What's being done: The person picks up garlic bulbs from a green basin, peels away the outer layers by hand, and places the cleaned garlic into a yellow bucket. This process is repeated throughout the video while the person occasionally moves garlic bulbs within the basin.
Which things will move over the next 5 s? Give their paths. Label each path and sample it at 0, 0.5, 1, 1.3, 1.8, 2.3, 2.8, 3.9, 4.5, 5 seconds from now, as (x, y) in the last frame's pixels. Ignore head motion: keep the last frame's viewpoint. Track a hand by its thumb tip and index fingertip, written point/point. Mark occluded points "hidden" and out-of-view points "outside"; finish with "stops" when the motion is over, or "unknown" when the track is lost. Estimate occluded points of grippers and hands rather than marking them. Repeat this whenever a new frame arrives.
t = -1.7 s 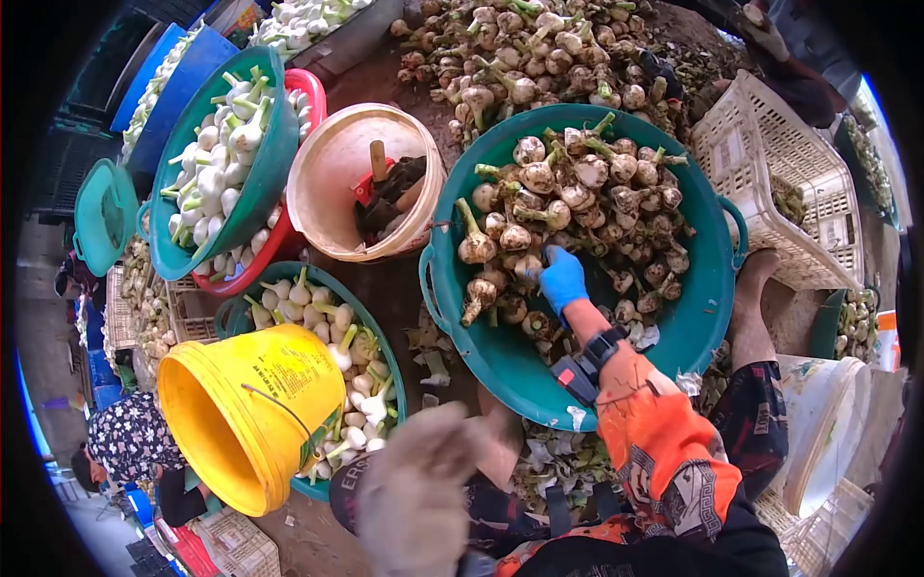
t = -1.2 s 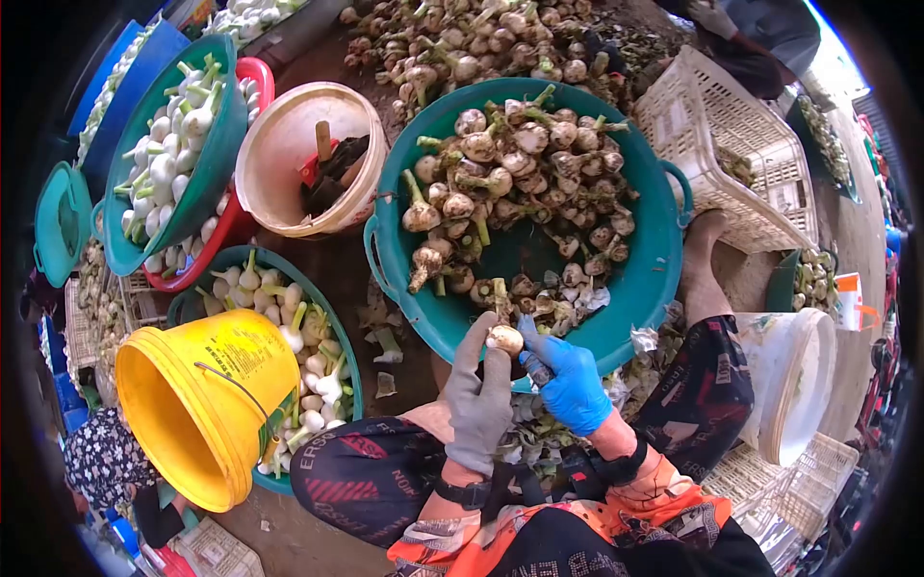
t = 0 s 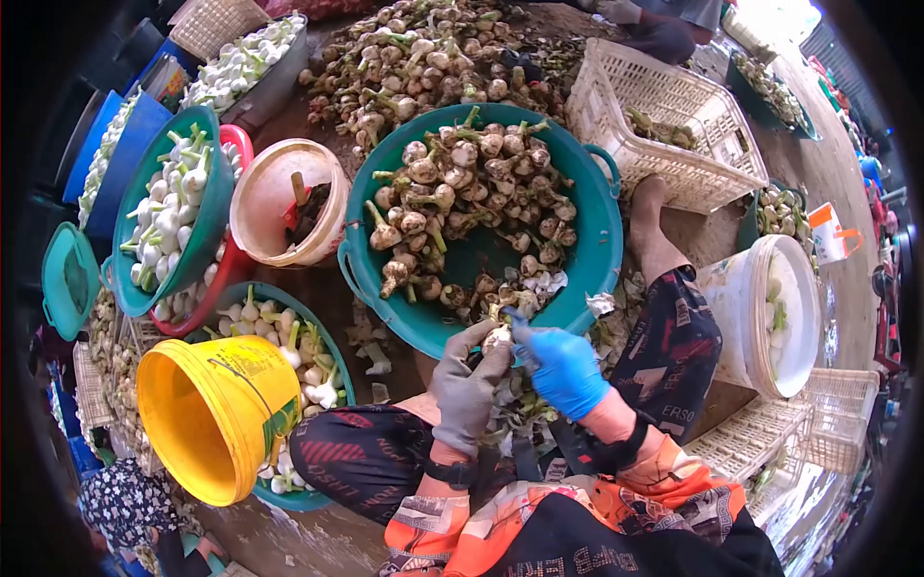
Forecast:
small knife: (518, 332) (532, 340) (527, 341) (544, 336) (513, 322) (513, 328) hidden (528, 324) (521, 319) (514, 314)
garlic bulb with stalk: (498, 339) (501, 344) (500, 344) (503, 351) (501, 354) (498, 356) (510, 360) (474, 345) (464, 329) (476, 348)
garlic bulb with stalk: hidden hidden hidden hidden hidden hidden hidden hidden (470, 259) (492, 314)
left hand: (502, 348)/(489, 326) (504, 348)/(494, 327) (504, 347)/(495, 328) (499, 356)/(499, 334) (494, 351)/(507, 328) (495, 349)/(509, 331) (507, 352)/(516, 334) (455, 318)/(482, 323) (459, 307)/(445, 288) (499, 315)/(492, 299)
right hand: (525, 351)/(522, 334) (532, 346)/(525, 332) (529, 348)/(524, 344) (543, 332)/(547, 327) (533, 355)/(507, 320) (527, 362)/(509, 328) (518, 352)/(511, 349) (538, 329)/(519, 327) (477, 247)/(469, 242) (515, 317)/(503, 298)

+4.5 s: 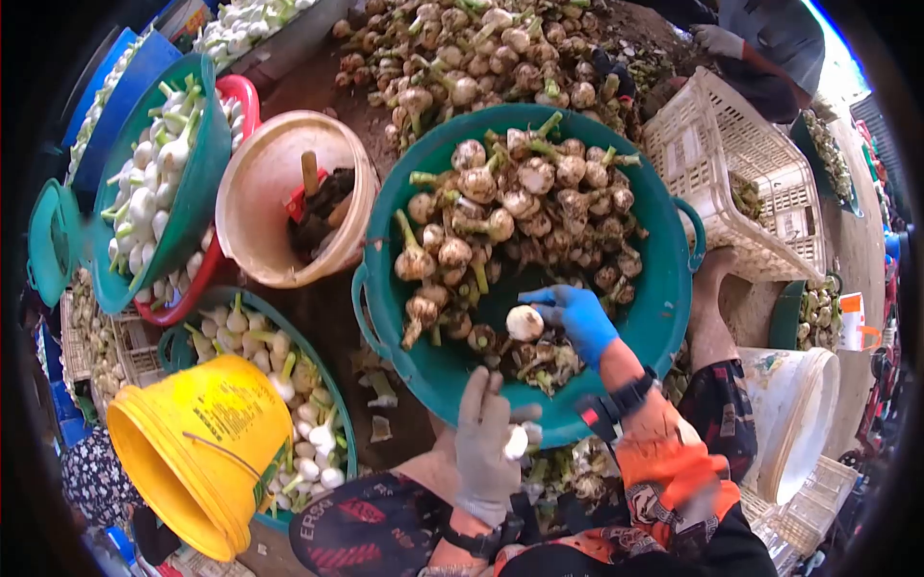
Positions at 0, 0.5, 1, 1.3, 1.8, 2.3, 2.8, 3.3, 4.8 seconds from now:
small knife: (578, 426) (577, 431) (613, 426) (642, 472) (588, 473) (577, 482) (567, 489) (559, 495) hidden
garlic bulb with stalk: (515, 441) (528, 472) (540, 502) (541, 508) (551, 523) (478, 563) outside outside hidden
garlic bulb with stalk: (524, 323) (554, 432) (556, 466) (564, 474) (577, 491) (568, 483) (556, 492) outside hidden
left hand: (514, 415)/(496, 378) (563, 439)/(556, 411) (551, 468)/(561, 437) (538, 471)/(561, 437) (573, 490)/(587, 462) (590, 493)/(589, 466) (587, 507)/(587, 481) outside/(205, 524) (567, 470)/(547, 433)
right hand: (536, 312)/(526, 299) (576, 434)/(569, 412) (612, 422)/(611, 419) (629, 475)/(629, 447) (584, 470)/(583, 453) (587, 463)/(576, 455) (593, 459)/(580, 453) (571, 496)/(554, 489) (578, 452)/(569, 451)

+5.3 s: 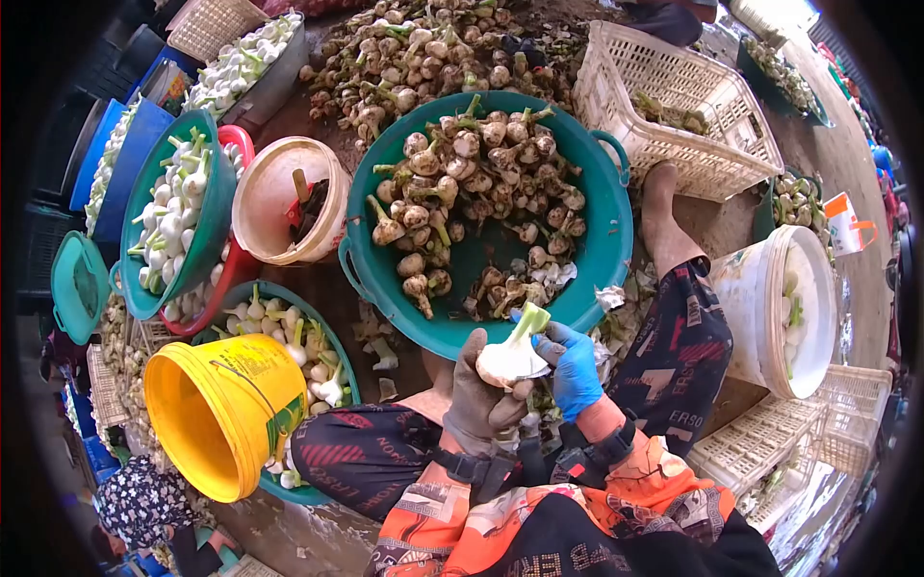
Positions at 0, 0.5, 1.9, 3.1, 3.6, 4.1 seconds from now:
small knife: hidden hidden (581, 381) hidden (512, 316) hidden
garlic bulb with stalk: (502, 362) (501, 369) (452, 343) (464, 344) (482, 364) (484, 385)
garlic bulb with stalk: hidden hidden hidden (453, 296) (481, 332) (488, 342)
left hand: (469, 334)/(533, 343) (482, 342)/(502, 333) (418, 332)/(441, 309) (454, 316)/(433, 308) (508, 345)/(468, 308) (462, 322)/(521, 329)
right hand: (533, 335)/(524, 326) (532, 371)/(519, 359) (584, 394)/(574, 381) (465, 272)/(463, 263) (500, 302)/(495, 303) (531, 322)/(522, 305)

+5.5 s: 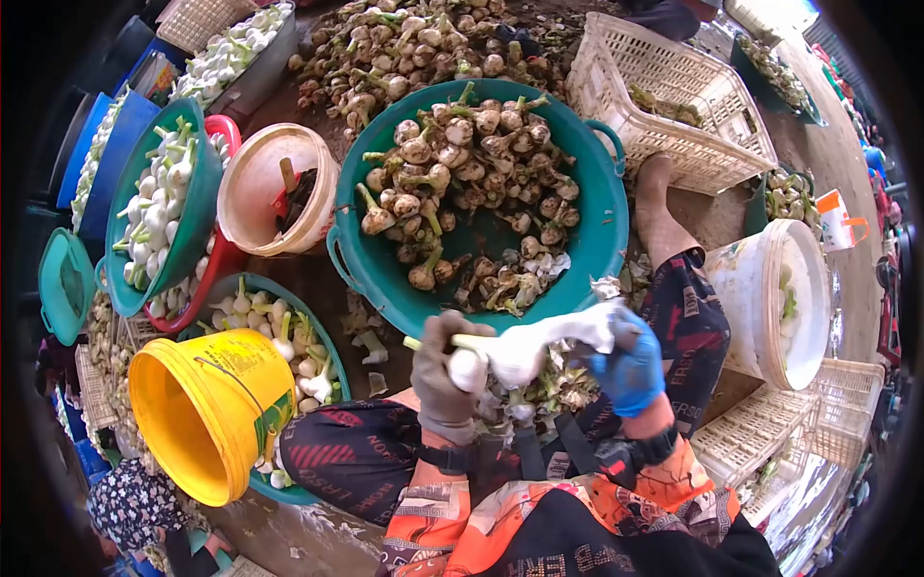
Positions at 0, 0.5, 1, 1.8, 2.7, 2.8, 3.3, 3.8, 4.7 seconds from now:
small knife: hidden hidden hidden hidden hidden (623, 362) (576, 317) (561, 319) (531, 323)
garlic bulb with stalk: (466, 369) (520, 374) (520, 386) (519, 389) hidden hidden hidden hidden hidden
garlic bulb with stalk: (511, 356) (553, 323) (530, 343) (555, 351) (835, 314) hidden hidden hidden hidden
left hand: (465, 332)/(472, 327) (502, 318)/(515, 301) (506, 330)/(529, 313) (506, 329)/(529, 320) (750, 289)/(740, 251) (664, 310)/(652, 283) (540, 359)/(544, 375) (498, 329)/(491, 317) (524, 349)/(512, 317)
right hand: (611, 313)/(590, 312) (575, 329)/(559, 331) (648, 327)/(605, 298) (547, 353)/(546, 338) (624, 349)/(630, 324) (611, 353)/(622, 319) (559, 322)/(547, 307) (482, 271)/(487, 266) (541, 344)/(527, 321)

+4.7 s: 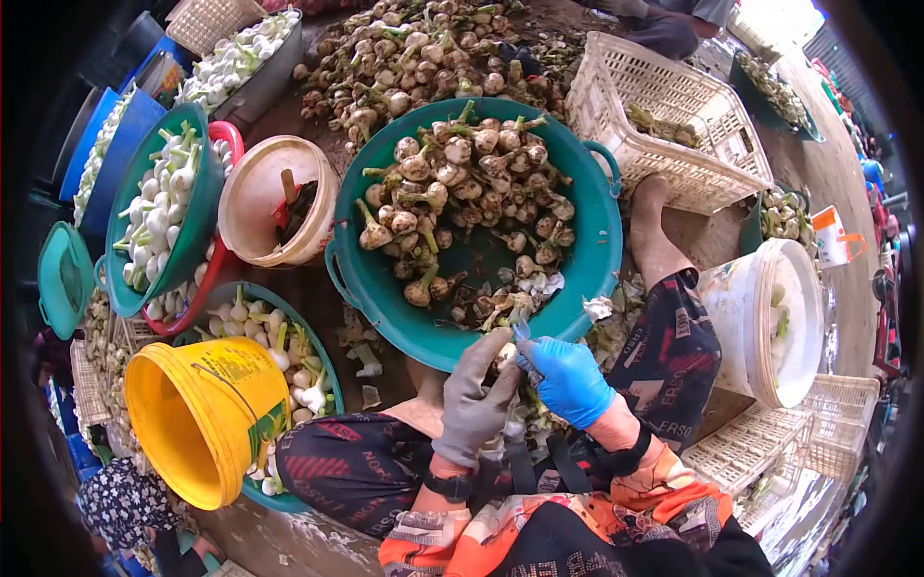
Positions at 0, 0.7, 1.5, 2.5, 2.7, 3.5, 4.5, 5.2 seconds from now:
small knife: (523, 343) (542, 345) (530, 375) (563, 361) (569, 359) (509, 355) (586, 354) (538, 353)
garlic bulb with stalk: (507, 356) (511, 371) (510, 384) (511, 393) (499, 372) hidden (496, 424) (511, 416)
garlic bulb with stalk: hidden hidden hidden hidden hidden (479, 330) (514, 385) (516, 371)
left hand: (515, 369)/(504, 337) (508, 381)/(507, 348) (515, 391)/(520, 349) (527, 399)/(531, 367) (495, 356)/(509, 340) (485, 336)/(473, 309) (492, 387)/(516, 343) (518, 375)/(525, 351)
right hand: (531, 364)/(518, 341) (548, 353)/(548, 343) (530, 382)/(524, 367) (595, 322)/(586, 325) (561, 355)/(551, 339) (494, 351)/(491, 303) (563, 363)/(556, 336) (548, 386)/(537, 365)

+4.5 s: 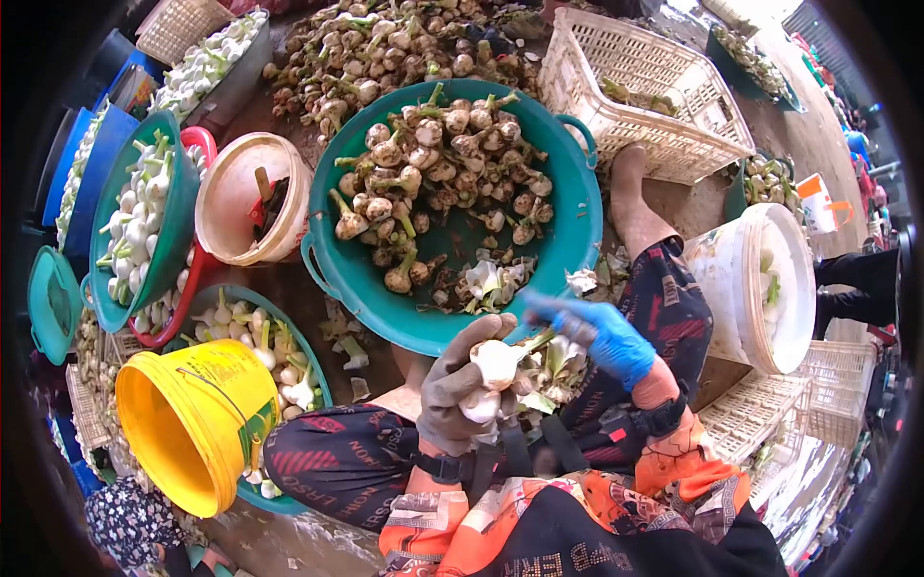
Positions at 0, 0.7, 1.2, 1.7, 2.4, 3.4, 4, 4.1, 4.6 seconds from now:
small knife: (569, 326) (520, 329) (545, 335) hidden hidden hidden (522, 294) (530, 294) (557, 304)
garlic bulb with stalk: (479, 404) (496, 395) (493, 388) (480, 379) hidden hidden hidden hidden hidden
garlic bulb with stalk: (495, 362) (497, 348) (517, 338) (472, 339) hidden hidden hidden hidden hidden
garlic bulb with stalk: hidden hidden hidden hidden hidden (538, 195) (496, 292) (503, 303) (494, 332)
left hand: (471, 364)/(494, 318) (499, 352)/(506, 327) (496, 339)/(504, 327) (435, 330)/(480, 314) (755, 232)/(769, 256) (464, 290)/(484, 280) (509, 312)/(485, 275) (512, 319)/(487, 281) (492, 349)/(486, 300)
right hand: (546, 336)/(537, 309) (533, 362)/(520, 340) (544, 330)/(541, 326) (560, 361)/(547, 351) (751, 295)/(749, 274) (522, 228)/(524, 225) (515, 310)/(512, 272) (524, 311)/(519, 287) (550, 303)/(554, 300)

